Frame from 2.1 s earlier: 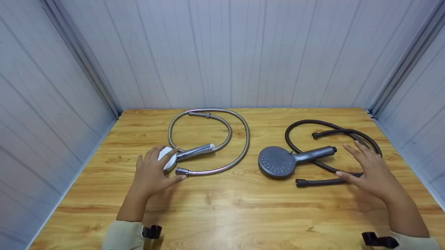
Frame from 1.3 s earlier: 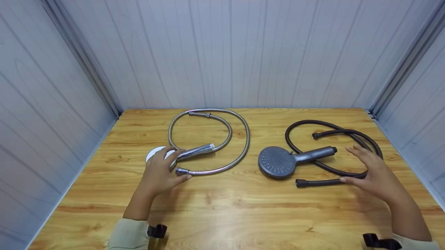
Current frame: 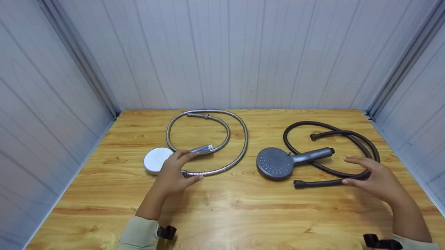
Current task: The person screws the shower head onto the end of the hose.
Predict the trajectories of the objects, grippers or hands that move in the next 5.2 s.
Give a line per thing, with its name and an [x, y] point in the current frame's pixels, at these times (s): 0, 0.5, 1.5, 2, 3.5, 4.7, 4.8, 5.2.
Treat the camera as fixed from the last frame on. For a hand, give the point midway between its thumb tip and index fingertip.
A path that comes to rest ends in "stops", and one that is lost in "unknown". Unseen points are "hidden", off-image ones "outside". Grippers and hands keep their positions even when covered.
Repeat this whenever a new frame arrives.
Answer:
left hand: [198, 164] [205, 163] [220, 163] [229, 163] [253, 174] [268, 174] [270, 175] [276, 176]
right hand: [341, 170] [341, 172] [337, 174] [338, 174] [334, 177] [331, 178] stops

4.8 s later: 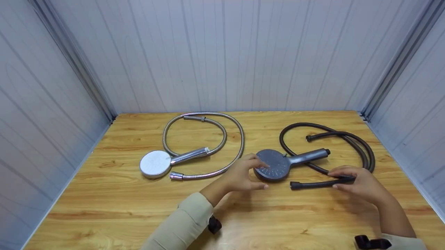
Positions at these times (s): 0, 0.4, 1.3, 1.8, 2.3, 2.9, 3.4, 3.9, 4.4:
left hand: [267, 176] [272, 177] [284, 174] [289, 173] [292, 174] [296, 172] [296, 166] [295, 163] [293, 163]
right hand: [327, 179] [326, 180] [321, 181] [319, 182] [318, 183] [316, 185] [314, 185] [308, 184] [305, 186]

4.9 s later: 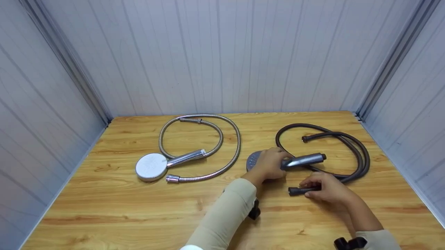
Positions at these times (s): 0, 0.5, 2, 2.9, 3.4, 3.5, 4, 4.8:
dark gray shower head: [283, 164] [277, 166] [272, 165] [270, 166] [269, 166] [268, 167] stops
left hand: [287, 164] [283, 166] [281, 164] [280, 165] [279, 166] [279, 166] stops
right hand: [300, 189] [297, 191] [307, 185] [311, 176] [318, 170] stops

